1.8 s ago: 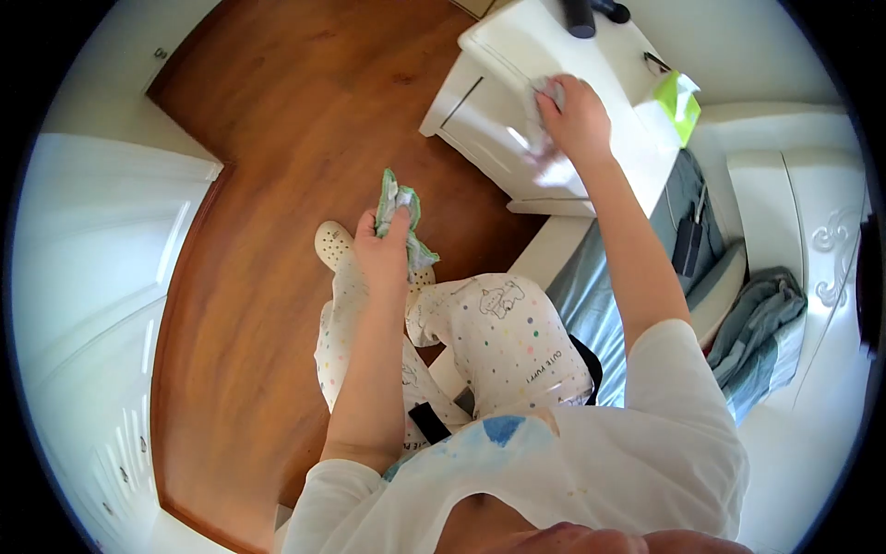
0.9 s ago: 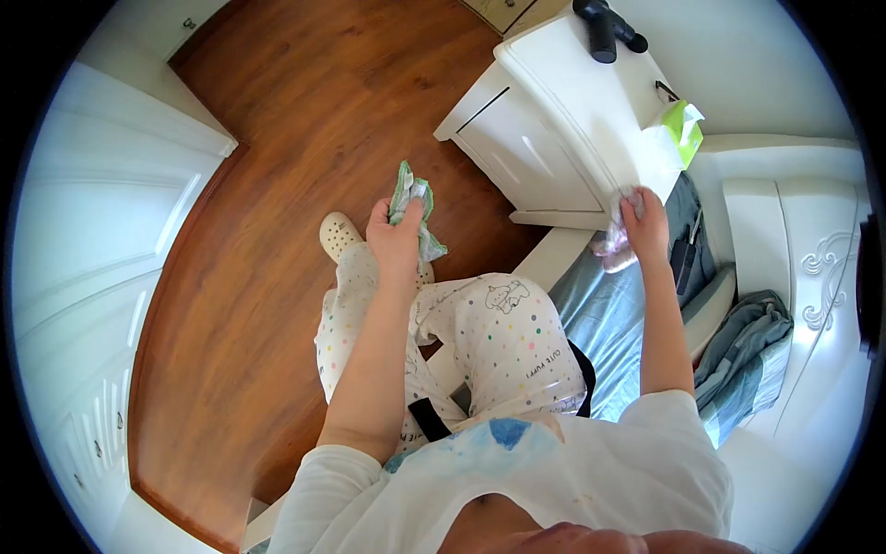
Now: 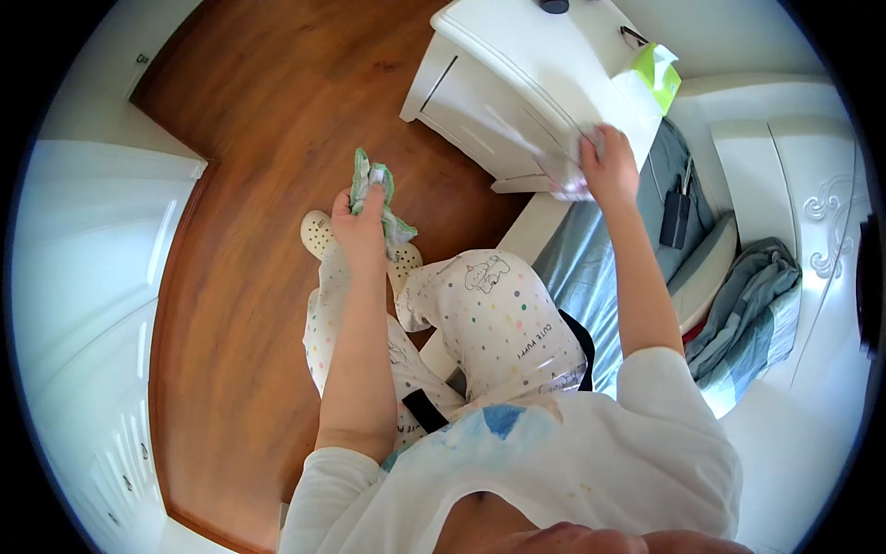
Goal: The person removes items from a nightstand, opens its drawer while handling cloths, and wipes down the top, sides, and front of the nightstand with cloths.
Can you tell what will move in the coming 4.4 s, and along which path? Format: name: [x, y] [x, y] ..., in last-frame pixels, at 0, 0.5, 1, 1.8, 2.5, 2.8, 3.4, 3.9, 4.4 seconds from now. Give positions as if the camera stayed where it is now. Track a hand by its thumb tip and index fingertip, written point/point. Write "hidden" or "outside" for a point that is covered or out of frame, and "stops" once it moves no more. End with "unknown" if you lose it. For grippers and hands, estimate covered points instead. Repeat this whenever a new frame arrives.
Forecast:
green-edged cloth: [377, 194] [385, 194] [383, 194] [420, 224] [615, 125] [620, 123] [602, 112] [434, 16] [372, 76]
pink-edged cloth: [573, 169] [561, 144] [488, 89] [614, 248] [604, 197] [606, 173] [611, 177] [613, 180] [593, 208]
white nightstand: [533, 83] [533, 83] [533, 83] [533, 83] [533, 83] [533, 83] [533, 83] [537, 67] [510, 98]
left hand: [377, 183]/[372, 188] [382, 185]/[379, 191] [383, 187]/[379, 183] [426, 220]/[416, 222] [610, 136]/[609, 122] [614, 129]/[615, 115] [599, 129]/[590, 114] [465, 13]/[437, 3] [400, 69]/[366, 55]
right hand: [584, 140]/[597, 128] [557, 107]/[570, 94] [508, 65]/[516, 58] [643, 242]/[643, 233] [624, 166]/[618, 163] [630, 138]/[615, 136] [633, 151]/[619, 149] [636, 153]/[620, 156] [609, 189]/[593, 194]

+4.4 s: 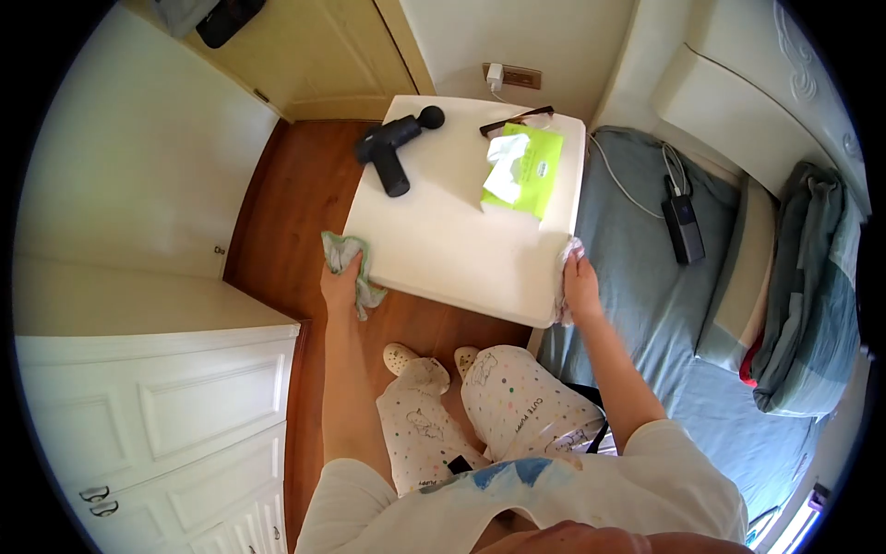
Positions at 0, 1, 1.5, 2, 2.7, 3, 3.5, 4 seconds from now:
green-edged cloth: [350, 263] [448, 272] stops
pink-edged cloth: [566, 277] [569, 230] [566, 242] [576, 196] [575, 187] [578, 190] [579, 188] [573, 248]
white nightstand: [464, 219] [463, 240] stops
left hand: [360, 254]/[344, 247] [446, 284]/[437, 273] stops
right hand: [569, 254]/[566, 262] [568, 179]/[570, 181] [570, 212]/[583, 209] [575, 153]/[578, 152] [580, 149]/[579, 154] [579, 164]/[580, 162] [578, 155]/[582, 152] [571, 230]/[569, 224]

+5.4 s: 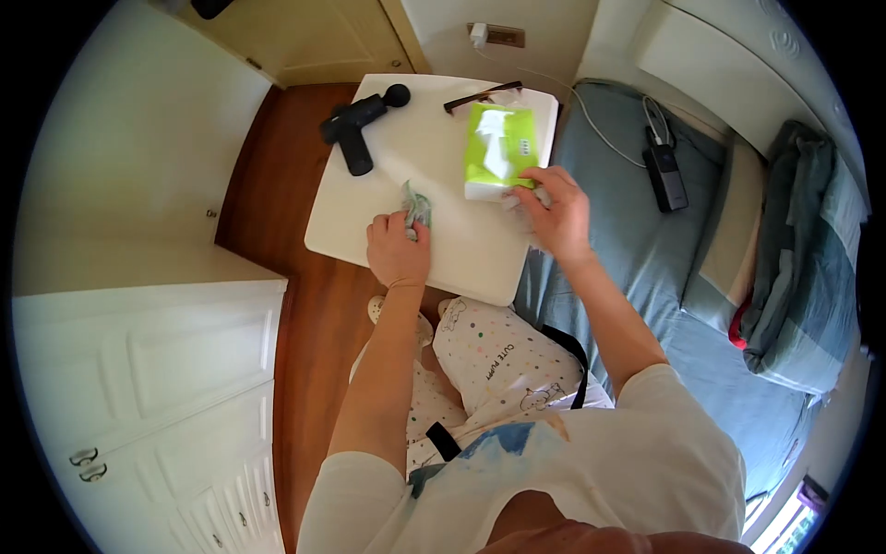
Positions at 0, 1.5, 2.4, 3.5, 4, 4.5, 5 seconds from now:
green-edged cloth: [415, 209] [416, 212] [421, 209] [416, 210] [415, 212] [460, 166] [451, 189]
pink-edged cloth: [526, 212] [541, 147] [571, 289] [523, 273] [532, 237] [561, 240] [593, 158]
green tissue pack: [501, 150] [686, 149] stops
left hand: [414, 225]/[404, 215] [414, 223]/[405, 213] [418, 223]/[409, 214] [416, 222]/[406, 215] [416, 222]/[406, 217] [464, 154]/[448, 126] [450, 182]/[446, 152]
right hand: [520, 190]/[526, 176] [543, 101]/[549, 100] [591, 267]/[586, 260] [524, 253]/[525, 242] [534, 198]/[534, 195] [583, 226]/[578, 222] [615, 149]/[612, 133]

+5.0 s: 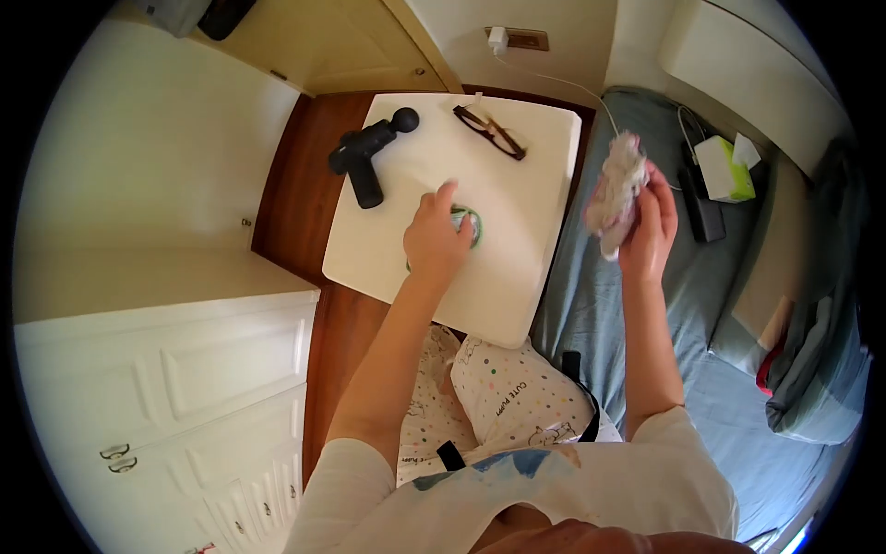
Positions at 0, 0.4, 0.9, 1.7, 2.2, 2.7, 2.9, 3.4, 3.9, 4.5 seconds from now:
green-edged cloth: [464, 224] [447, 193] [443, 264] [445, 265] [444, 262] [442, 252] [441, 253] [454, 258] [431, 280] [397, 359]
pink-edged cloth: [616, 194] [559, 160] [549, 120] [540, 166] [533, 157] [521, 178] [532, 146] [505, 279] [502, 288] [428, 255]
dark-framed eyeglasses: [490, 130] [478, 123] [416, 221] [422, 218] [420, 218] [416, 222] [415, 223] [422, 213] [473, 180] [473, 180]
left hand: [463, 217]/[457, 184] [494, 178]/[498, 138] [446, 263]/[427, 240] [447, 259]/[430, 237] [446, 258]/[429, 240] [433, 257]/[416, 239] [430, 258]/[415, 240] [441, 246]/[428, 227] [427, 277]/[398, 242] [388, 354]/[378, 344]
right hand: [641, 184]/[639, 163] [550, 174]/[561, 157] [523, 137]/[511, 122] [510, 195]/[497, 176] [518, 206]/[505, 181] [497, 212]/[481, 191] [492, 167]/[478, 143] [480, 331]/[467, 307] [483, 340]/[468, 327] [403, 278]/[386, 263]

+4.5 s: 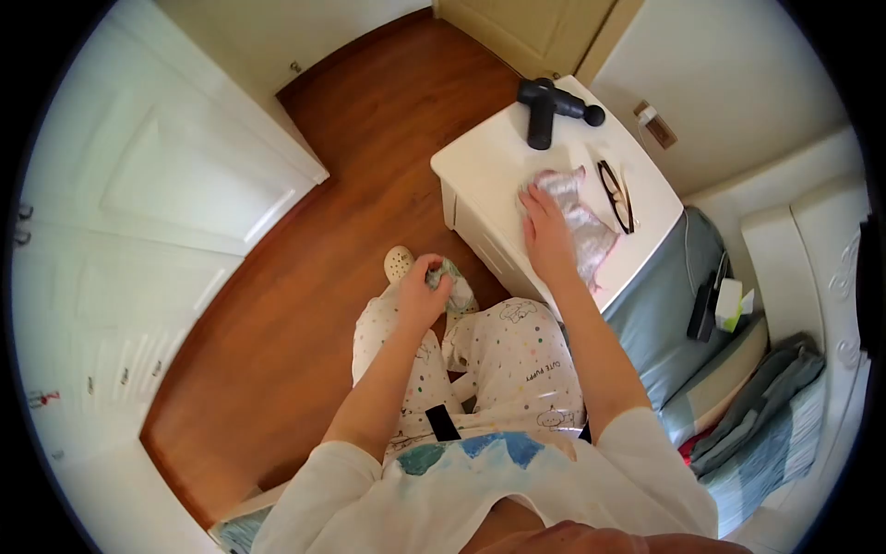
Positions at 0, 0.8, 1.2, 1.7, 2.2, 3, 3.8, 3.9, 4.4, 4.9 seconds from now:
green-edged cloth: [451, 285] [431, 254] [424, 252] [422, 251] [425, 251] [426, 261] [454, 370] [467, 386] [517, 416] [485, 410]
pink-edged cloth: [574, 219] [488, 177] [504, 210] [502, 206] [542, 256] [573, 269] [604, 359] [592, 366] [530, 432] [539, 398]
left hand: [446, 275]/[439, 260] [420, 244]/[413, 238] [413, 243]/[408, 238] [410, 241]/[403, 236] [412, 241]/[406, 237] [412, 247]/[405, 243] [440, 335]/[448, 332] [456, 356]/[467, 349] [520, 408]/[516, 398] [454, 375]/[519, 391]
right hand: [532, 219]/[527, 197] [473, 208]/[455, 195] [477, 229]/[459, 205] [485, 242]/[470, 213] [520, 277]/[508, 255] [563, 315]/[549, 300] [660, 355]/[638, 331] [652, 355]/[625, 331] [515, 426]/[517, 390] [474, 450]/[473, 415]

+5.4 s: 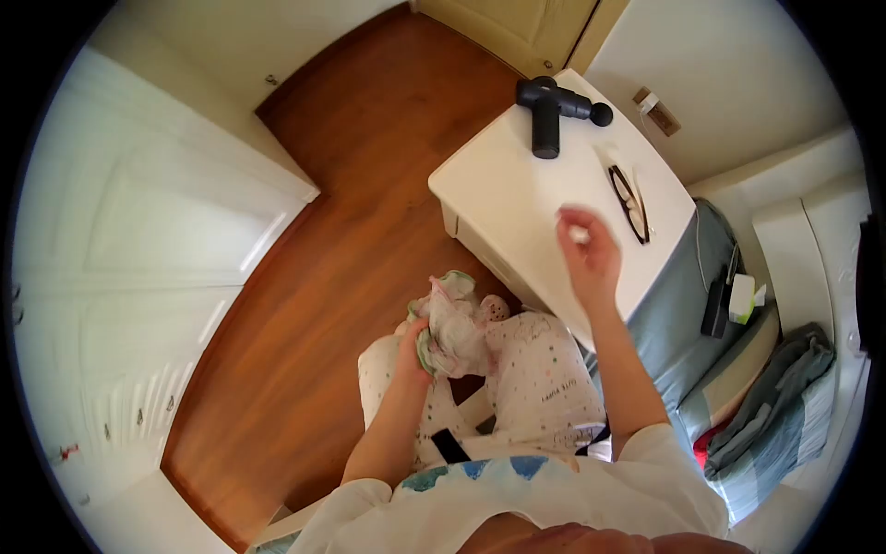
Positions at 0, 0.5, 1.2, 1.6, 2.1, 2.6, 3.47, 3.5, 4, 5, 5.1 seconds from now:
green-edged cloth: [436, 325] [429, 291] [353, 249] [452, 100] [517, 101] [556, 78] [547, 77] [543, 78] [481, 122] [438, 156] [438, 151]
pink-edged cloth: [464, 330] [452, 307] [366, 238] [477, 109] [531, 105] [562, 87] [552, 86] [549, 87] [494, 134] [445, 172] [444, 168]
black massage gun: [554, 108] [549, 173] [554, 237] stops
left hand: [429, 319]/[445, 310] [422, 299]/[438, 298] [334, 227]/[346, 231] [464, 106]/[454, 108] [527, 108]/[518, 108] [563, 84]/[558, 82] [556, 81]/[552, 83] [553, 83]/[550, 85] [500, 127]/[496, 125] [440, 174]/[441, 174] [438, 168]/[438, 171]
right hand: [560, 229]/[563, 213] [536, 201]/[562, 176] [621, 99]/[627, 113] [611, 109]/[617, 132] [611, 113]/[614, 128] [612, 114]/[614, 127] [612, 114]/[616, 130] stops

